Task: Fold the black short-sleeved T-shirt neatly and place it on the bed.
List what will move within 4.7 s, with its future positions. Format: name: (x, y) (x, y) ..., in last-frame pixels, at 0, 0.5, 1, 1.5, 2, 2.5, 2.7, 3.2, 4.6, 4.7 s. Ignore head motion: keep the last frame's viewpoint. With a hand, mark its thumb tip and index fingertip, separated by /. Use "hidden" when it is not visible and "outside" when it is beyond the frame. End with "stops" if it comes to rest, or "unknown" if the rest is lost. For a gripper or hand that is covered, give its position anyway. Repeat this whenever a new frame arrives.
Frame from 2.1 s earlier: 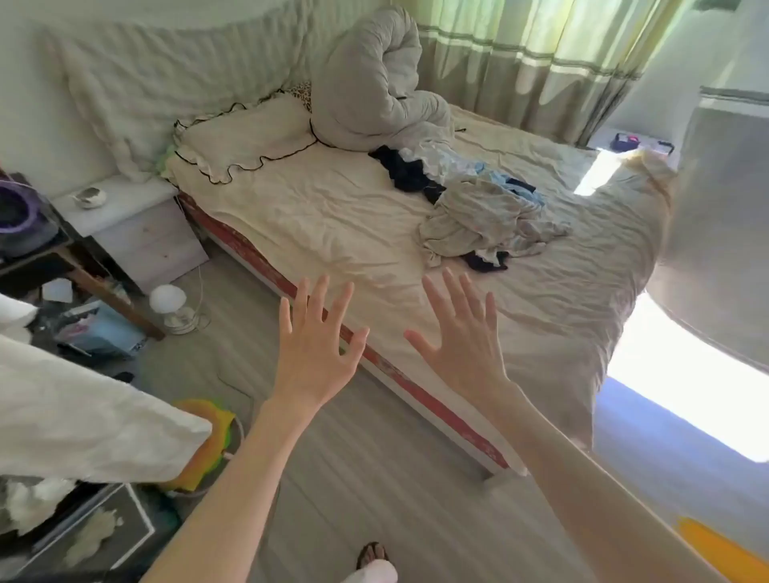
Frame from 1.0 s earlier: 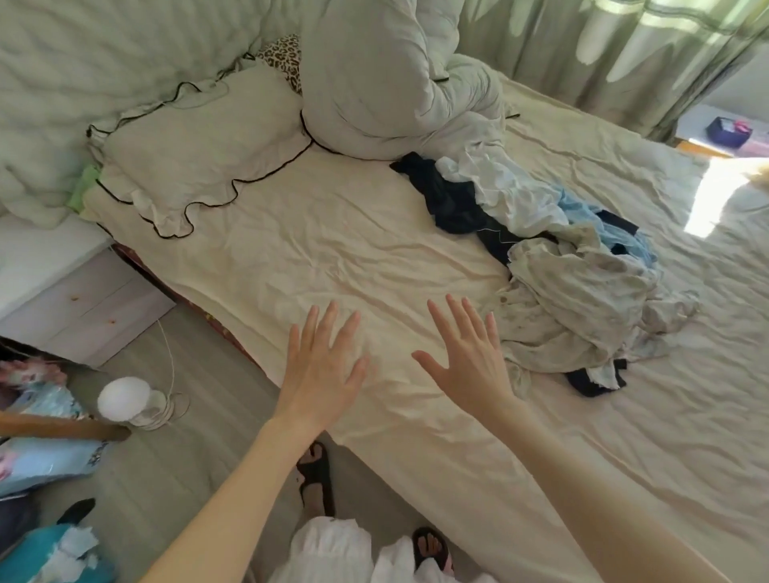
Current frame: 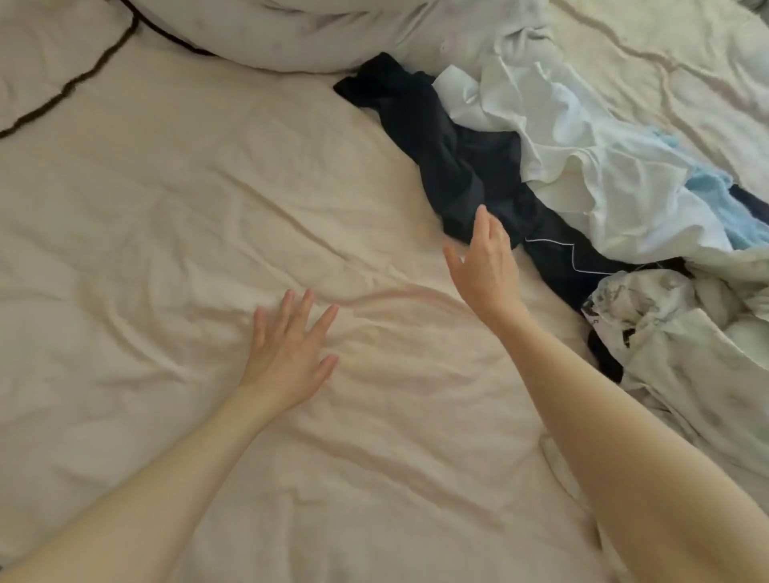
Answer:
black short-sleeved T-shirt: (442, 150) (443, 163) (416, 314) outside hidden hidden hidden hidden (397, 535) (397, 526)
left hand: (335, 351)/(330, 299) (332, 350)/(331, 303) (347, 472)/(368, 446) outside unknown
right hand: (448, 240)/(486, 201) (426, 225)/(424, 219) (397, 491)/(379, 499) outside unknown

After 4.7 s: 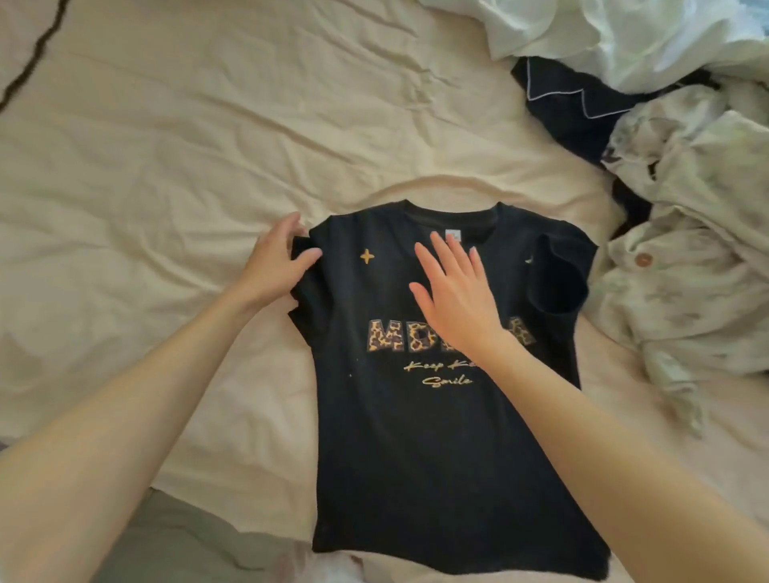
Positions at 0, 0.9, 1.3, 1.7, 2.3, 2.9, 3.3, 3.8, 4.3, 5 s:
black short-sleeved T-shirt: (447, 391) (435, 353) (444, 360) (444, 364) (431, 373) (459, 381) (468, 382) (478, 376) (471, 380) (457, 374)
left hand: (314, 247)/(297, 213) (275, 249)/(271, 251) (288, 306)/(280, 292) (284, 345)/(282, 345) (299, 344)/(296, 314) (466, 292)/(458, 284) (535, 263)/(502, 232) (550, 266)/(524, 262) (532, 246)/(517, 224) (273, 275)/(263, 281)
right hand: (415, 281)/(422, 239) (302, 357)/(313, 316) (309, 357)/(315, 303) (310, 336)/(291, 294) (465, 320)/(485, 282) (555, 320)/(548, 309) (531, 369)/(547, 325) (558, 363)/(551, 353) (519, 382)/(519, 337) (309, 382)/(312, 329)

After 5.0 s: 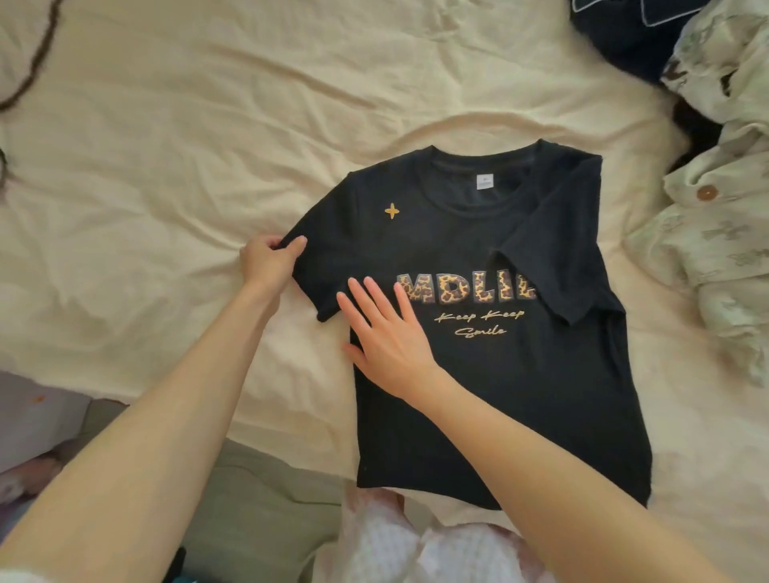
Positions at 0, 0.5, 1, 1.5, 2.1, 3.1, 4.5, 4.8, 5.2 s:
black short-sleeved T-shirt: (490, 327) (486, 331) (492, 323) (483, 322) (483, 331) (496, 252) (531, 318) (529, 301) (530, 303)
left hand: (300, 235)/(291, 242) (371, 191)/(375, 190) (375, 293)/(363, 287) (366, 369)/(359, 371) (377, 503)/(382, 502) (334, 166)/(352, 178) (496, 328)/(479, 321) (579, 420)/(587, 382) (494, 418)/(505, 390)
right hand: (343, 338)/(342, 287) (375, 311)/(373, 301) (399, 299)/(402, 263) (477, 395)/(478, 350) (609, 473)/(615, 459) (692, 161)/(653, 171) (638, 393)/(616, 389) (640, 366)/(610, 370) (615, 366)/(614, 365)

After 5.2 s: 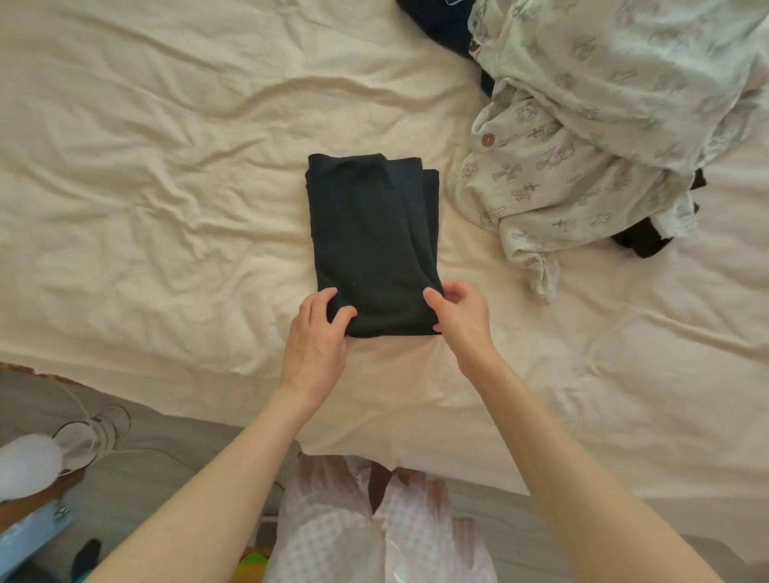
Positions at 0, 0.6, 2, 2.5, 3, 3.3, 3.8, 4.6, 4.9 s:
black short-sleeved T-shirt: (375, 246) (386, 270) (386, 252) (391, 266) (669, 471) outside outside outside outside
left hand: (333, 343)/(343, 318) (321, 355)/(333, 343) (338, 226)/(328, 208) (331, 240)/(329, 205) (629, 441)/(656, 373) outside outside outside outside
right hand: (427, 288)/(428, 289) (428, 326)/(433, 334) (429, 233)/(434, 239) (443, 273)/(454, 253) outside outside outside outside outside

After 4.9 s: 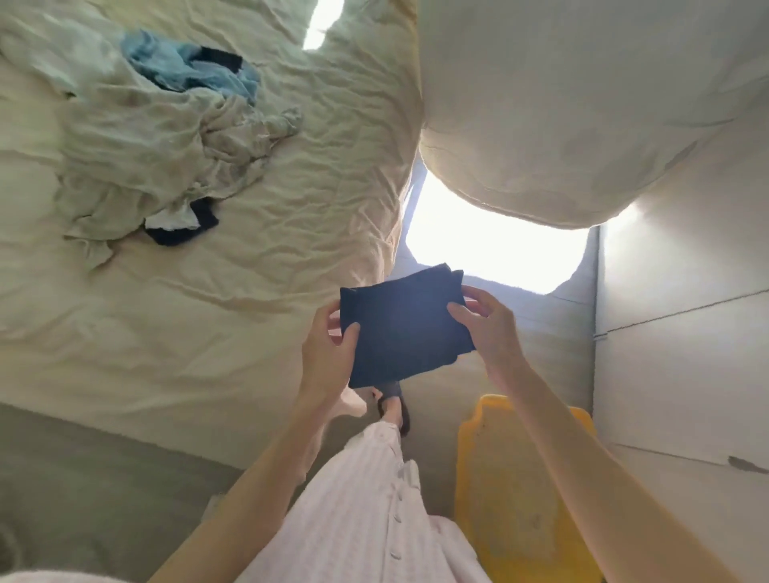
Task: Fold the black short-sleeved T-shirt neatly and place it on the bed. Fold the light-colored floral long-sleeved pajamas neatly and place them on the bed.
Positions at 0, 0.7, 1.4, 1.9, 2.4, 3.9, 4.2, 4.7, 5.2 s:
black short-sleeved T-shirt: (404, 325) (297, 245) (268, 217) (292, 224) stops
left hand: (351, 320)/(347, 301) (266, 269)/(252, 266) (246, 244)/(232, 241) (297, 238)/(278, 226) (271, 238)/(250, 233) outside outside outside outside
right hand: (451, 298)/(453, 284) (312, 211)/(299, 206) (282, 188)/(269, 182) (301, 213)/(286, 204) (284, 216)/(264, 203) outside outside outside outside/(17, 162)

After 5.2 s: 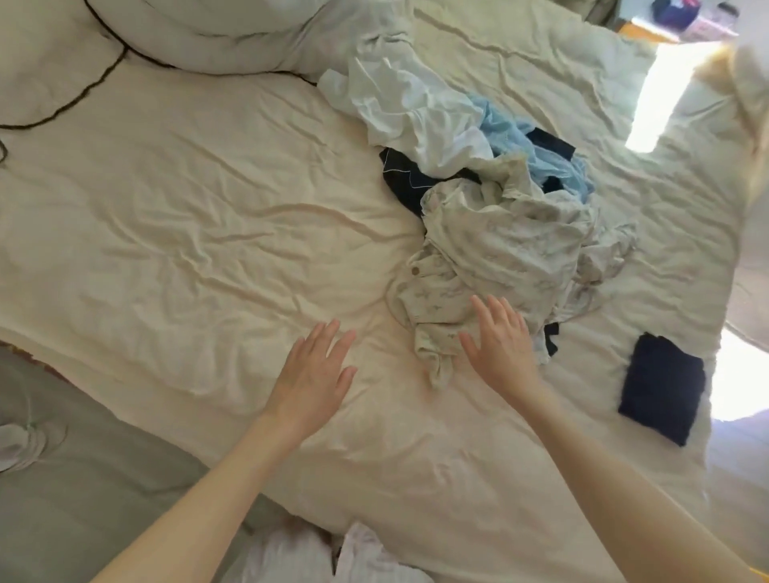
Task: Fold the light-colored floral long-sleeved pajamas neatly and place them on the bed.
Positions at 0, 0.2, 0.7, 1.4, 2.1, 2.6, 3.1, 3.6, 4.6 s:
light floral pajama top: (493, 252) (493, 252) (501, 253) (478, 279) (473, 265) (209, 256) outside (138, 190) (115, 163)
left hand: (353, 364)/(351, 326) (383, 327)/(382, 297) (434, 287)/(466, 249) (454, 355)/(470, 353) (463, 252)/(471, 151) outside unknown
right hand: (462, 329)/(478, 293) (466, 284)/(487, 251) (462, 306)/(460, 305) (517, 229)/(519, 241) (532, 132)/(509, 122) (228, 30)/(245, 36) unknown

